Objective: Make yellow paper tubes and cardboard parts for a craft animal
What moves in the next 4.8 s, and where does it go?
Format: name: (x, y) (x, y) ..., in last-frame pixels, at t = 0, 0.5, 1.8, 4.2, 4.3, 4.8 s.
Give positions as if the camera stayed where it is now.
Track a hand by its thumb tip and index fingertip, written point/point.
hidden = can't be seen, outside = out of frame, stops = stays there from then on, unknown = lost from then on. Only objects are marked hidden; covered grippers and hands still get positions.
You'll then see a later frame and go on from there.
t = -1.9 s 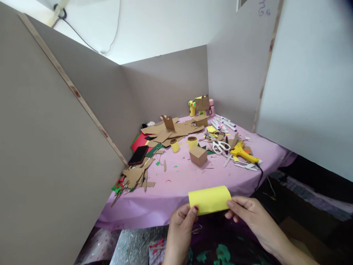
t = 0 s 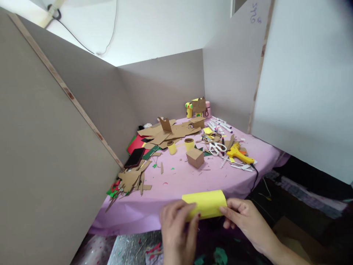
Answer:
yellow paper tube: (205, 205) (204, 203) (204, 203) (203, 227) (206, 223) (204, 220)
left hand: (194, 211)/(194, 204) (212, 216)/(217, 219) (170, 203)/(171, 214) (185, 216)/(188, 222) (184, 216)/(188, 221) (179, 212)/(185, 215)
right hand: (216, 207)/(220, 218) (212, 213)/(218, 227) (217, 201)/(221, 212) unknown

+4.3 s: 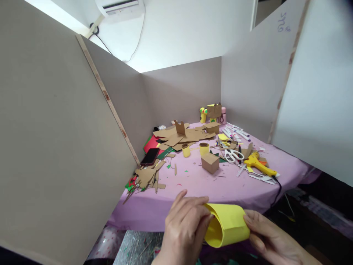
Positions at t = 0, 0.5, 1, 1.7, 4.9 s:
yellow paper tube: (227, 225) (225, 221) (226, 212) (222, 205) (221, 212)
left hand: (206, 213)/(211, 218) (200, 210)/(207, 212) (199, 207)/(208, 206) unknown
right hand: (241, 216)/(242, 228) (242, 213)/(243, 228) (242, 213)/(243, 224) (238, 211)/(243, 229) (248, 216)/(235, 215)

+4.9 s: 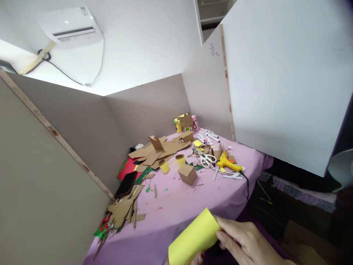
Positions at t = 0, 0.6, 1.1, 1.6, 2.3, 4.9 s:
yellow paper tube: (194, 238) (199, 243) (202, 240) (202, 241) (205, 245) (201, 236)
right hand: (218, 232)/(209, 235) (219, 225)/(233, 256) (215, 233)/(228, 251) (213, 240)/(229, 251) (217, 242)/(234, 254) (237, 251)/(220, 240)

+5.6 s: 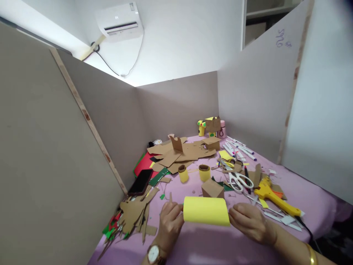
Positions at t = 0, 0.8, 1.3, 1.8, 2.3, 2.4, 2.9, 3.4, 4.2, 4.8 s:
yellow paper tube: (206, 211) (204, 167) (205, 173) (219, 210) (210, 226) (213, 222) (218, 221) (217, 217) (219, 217) (221, 218)
left hand: (184, 213)/(188, 218) (178, 179)/(181, 172) (185, 174)/(187, 176) (206, 218)/(196, 194) (204, 237)/(203, 223) (212, 238)/(212, 226) (222, 233)/(222, 227) (225, 228)/(225, 231) (221, 224)/(227, 228) (221, 225)/(227, 231)
right hand: (234, 222)/(224, 221) (224, 168)/(216, 169) (217, 170)/(225, 179) (233, 201)/(244, 209) (225, 224)/(231, 232) (224, 223)/(231, 231) (223, 221)/(229, 230) (225, 221)/(232, 231) (222, 219)/(230, 232) (224, 222)/(230, 232)

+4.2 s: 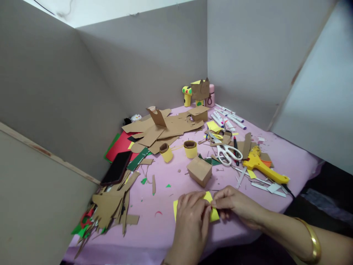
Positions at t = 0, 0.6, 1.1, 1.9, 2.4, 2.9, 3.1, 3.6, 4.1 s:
yellow paper tube: (205, 202) (207, 203) (206, 203) (198, 213) (197, 214) (197, 215) (197, 217) (202, 232) (209, 243)
left hand: (207, 208)/(214, 211) (207, 209)/(214, 214) (206, 213)/(211, 214) (184, 218)/(185, 221) (178, 217)/(181, 221) (176, 218)/(179, 223) (168, 217)/(169, 216) (185, 225)/(194, 234) (200, 238)/(206, 236)
right hand: (209, 204)/(217, 215) (211, 211)/(217, 216) (210, 209)/(218, 218) (209, 214)/(218, 220) (211, 213)/(219, 219) (209, 215)/(218, 220) (210, 214)/(220, 220) (216, 218)/(227, 226) (221, 225)/(233, 231)

